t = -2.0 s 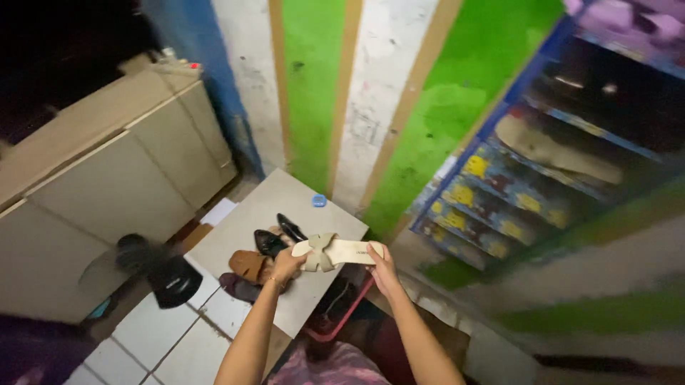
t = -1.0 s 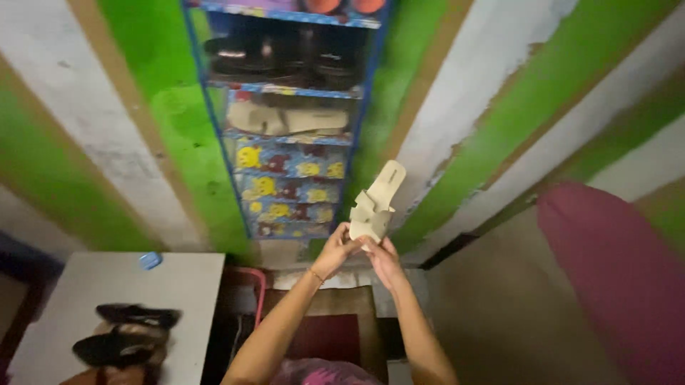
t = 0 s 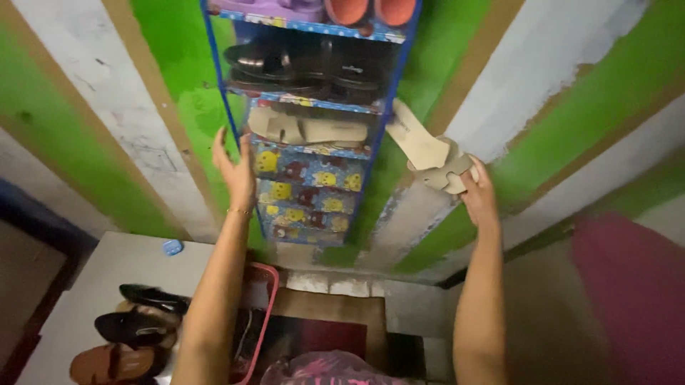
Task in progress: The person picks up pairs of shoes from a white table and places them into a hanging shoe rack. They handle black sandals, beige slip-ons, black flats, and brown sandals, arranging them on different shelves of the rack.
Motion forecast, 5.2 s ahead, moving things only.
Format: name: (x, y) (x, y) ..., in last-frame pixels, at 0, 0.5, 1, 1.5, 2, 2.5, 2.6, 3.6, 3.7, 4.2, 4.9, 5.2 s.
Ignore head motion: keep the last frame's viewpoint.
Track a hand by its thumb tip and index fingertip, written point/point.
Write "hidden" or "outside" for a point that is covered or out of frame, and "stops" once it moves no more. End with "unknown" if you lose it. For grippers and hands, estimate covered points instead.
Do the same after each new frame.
beige slide sandal: (428, 150) (392, 126) (350, 125) (316, 131) (311, 130) (307, 125) stops
left hand: (245, 137)/(223, 128) (278, 132)/(248, 124) (275, 135)/(249, 121) (275, 136)/(247, 118) (272, 135)/(249, 119) (274, 133)/(249, 117) (267, 134)/(246, 122) (270, 172)/(242, 160) (272, 187)/(245, 174) (204, 271)/(186, 263) (130, 353)/(125, 357) (136, 358)/(134, 361)
right hand: (464, 169)/(468, 155) (426, 123)/(425, 119) (399, 108)/(401, 110) (372, 112)/(372, 105) (377, 119)/(376, 118) (381, 124)/(377, 124) (391, 117)/(382, 116) (352, 157)/(387, 153) (348, 168)/(385, 167) (239, 247)/(264, 237) (168, 324)/(167, 319) (177, 339)/(176, 331)

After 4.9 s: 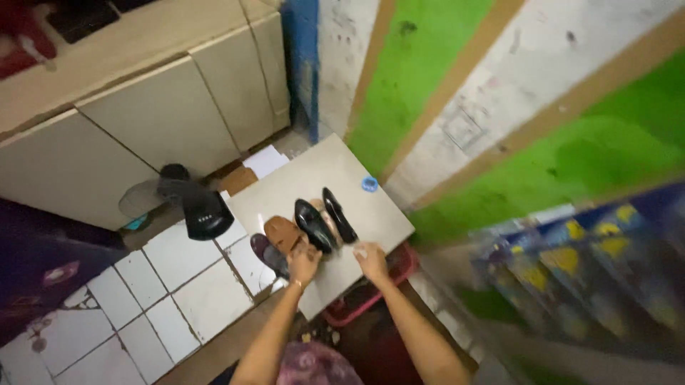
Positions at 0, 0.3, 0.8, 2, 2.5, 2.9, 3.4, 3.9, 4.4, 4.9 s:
glossy black flat shoe: (315, 226) (315, 226) (321, 226) (355, 241) (382, 232) (409, 268) (468, 313) (525, 349) (566, 339) (600, 361)
left hand: (322, 251)/(315, 248) (319, 254)/(314, 253) (313, 245)/(312, 245) (326, 201)/(345, 202) (367, 213)/(372, 206) (402, 220)/(411, 218) (474, 254)/(484, 253) (520, 280)/(521, 279) (530, 267)/(534, 273) (549, 275)/(558, 285)
right hand: (354, 251)/(355, 246) (343, 260)/(344, 253) (329, 259)/(331, 259) (394, 258)/(385, 274) (377, 260)/(382, 230) (418, 243)/(427, 231) (469, 264)/(478, 261) (536, 306)/(539, 298) (573, 360)/(565, 345) (603, 365)/(588, 351)

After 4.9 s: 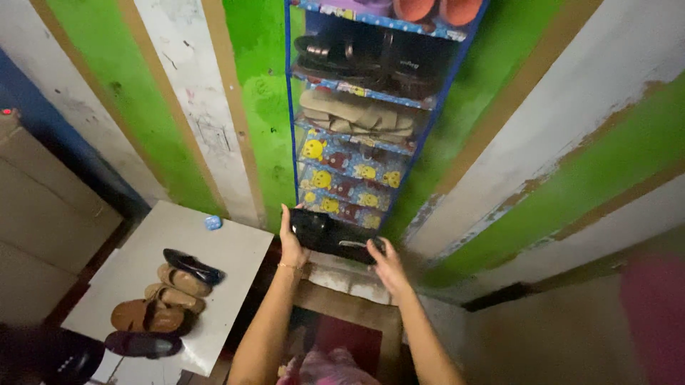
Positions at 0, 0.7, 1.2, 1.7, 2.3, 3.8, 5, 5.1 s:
glossy black flat shoe: (333, 236) (457, 216) (442, 178) (372, 160) (346, 152) stops
left hand: (286, 204)/(303, 208) (319, 176)/(289, 166) (323, 162)/(293, 150) (323, 171)/(293, 155) (317, 173)/(293, 155) (224, 257)/(205, 247) (198, 301)/(195, 299) (197, 300)/(193, 302)
right hand: (370, 240)/(373, 239) (503, 244)/(504, 246) (478, 186)/(481, 182) (428, 167)/(422, 175) (382, 179)/(397, 178) (241, 245)/(250, 252) (217, 290)/(217, 274) (220, 290)/(222, 276)

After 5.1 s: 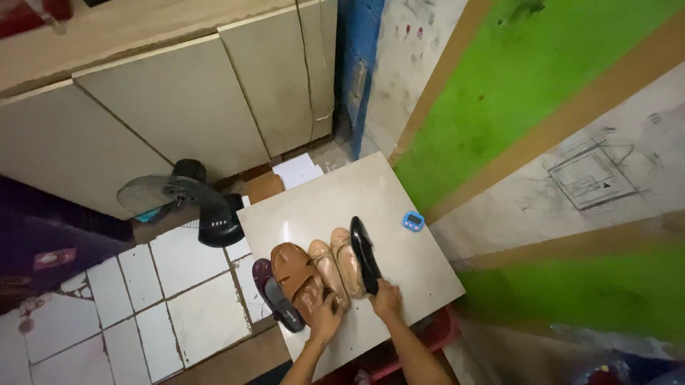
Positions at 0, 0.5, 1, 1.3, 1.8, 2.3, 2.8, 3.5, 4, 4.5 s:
glossy black flat shoe: (365, 255) (379, 281) (390, 331) (417, 356) outside outside outside outside outside outside
left hand: (346, 300)/(339, 292) (346, 310)/(345, 316) (348, 269)/(346, 261) (371, 269)/(358, 270) (409, 310)/(402, 298) (432, 353)/(434, 364) outside outside unknown
right hand: (367, 294)/(378, 280) (384, 306)/(382, 298) outside outside outside outside outside outside outside unknown

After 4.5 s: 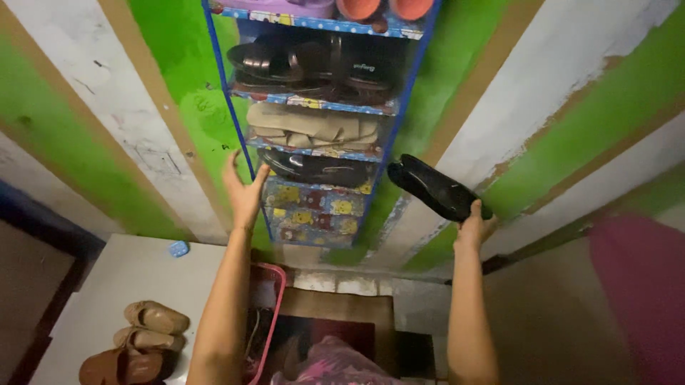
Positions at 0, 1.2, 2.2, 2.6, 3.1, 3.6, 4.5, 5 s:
glossy black flat shoe: (439, 189) (386, 165) (338, 171) (332, 171) stops
left hand: (268, 163)/(237, 150) (274, 157)/(266, 151) (274, 159)/(261, 146) (265, 159)/(267, 156) (272, 162)/(263, 160) (285, 178)/(260, 158) (231, 281)/(209, 267) (137, 331)/(112, 330)
right hand: (479, 201)/(486, 211) (415, 158)/(423, 159) (395, 164)/(385, 166) (383, 169)/(373, 172) (370, 169)/(373, 172) (364, 180)/(379, 180) (253, 267)/(254, 266) (163, 319)/(162, 314)

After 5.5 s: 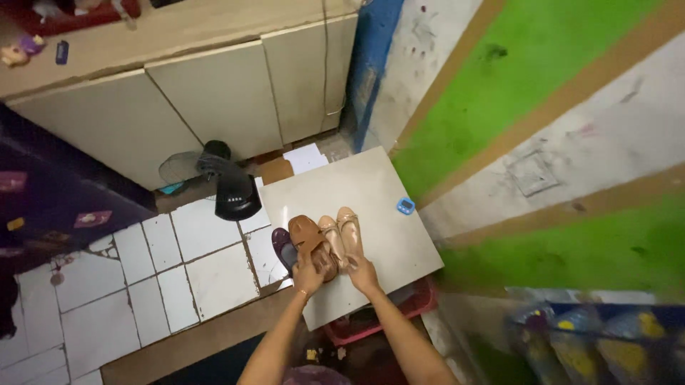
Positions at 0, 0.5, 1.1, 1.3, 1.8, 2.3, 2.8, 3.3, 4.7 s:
brown slide sandal: (309, 241) (311, 246) (303, 248) (299, 247) (301, 247) (322, 248) (352, 248) (383, 244) (392, 250)
brown slide sandal: hidden hidden (326, 254) (321, 249) (322, 252) (347, 245) (381, 250) (406, 255) (420, 260)
tan ballet flat: (333, 240) (333, 240) (333, 240) (333, 240) (333, 240) (333, 240) (333, 240) (333, 240) (351, 263)
left hand: (330, 265)/(308, 247) (326, 268)/(310, 268) (307, 269)/(303, 268) (304, 268)/(299, 269) (304, 268)/(299, 269) (322, 270)/(319, 269) (347, 266)/(344, 263) (371, 259)/(371, 256) (359, 277)/(350, 266)
right hand: (345, 264)/(344, 254) (331, 267)/(335, 259) (329, 268)/(329, 262) (325, 264)/(329, 253) (329, 260)/(326, 261) (353, 271)/(352, 265) (376, 277)/(377, 271) (385, 282)/(389, 285) (367, 282)/(374, 270)

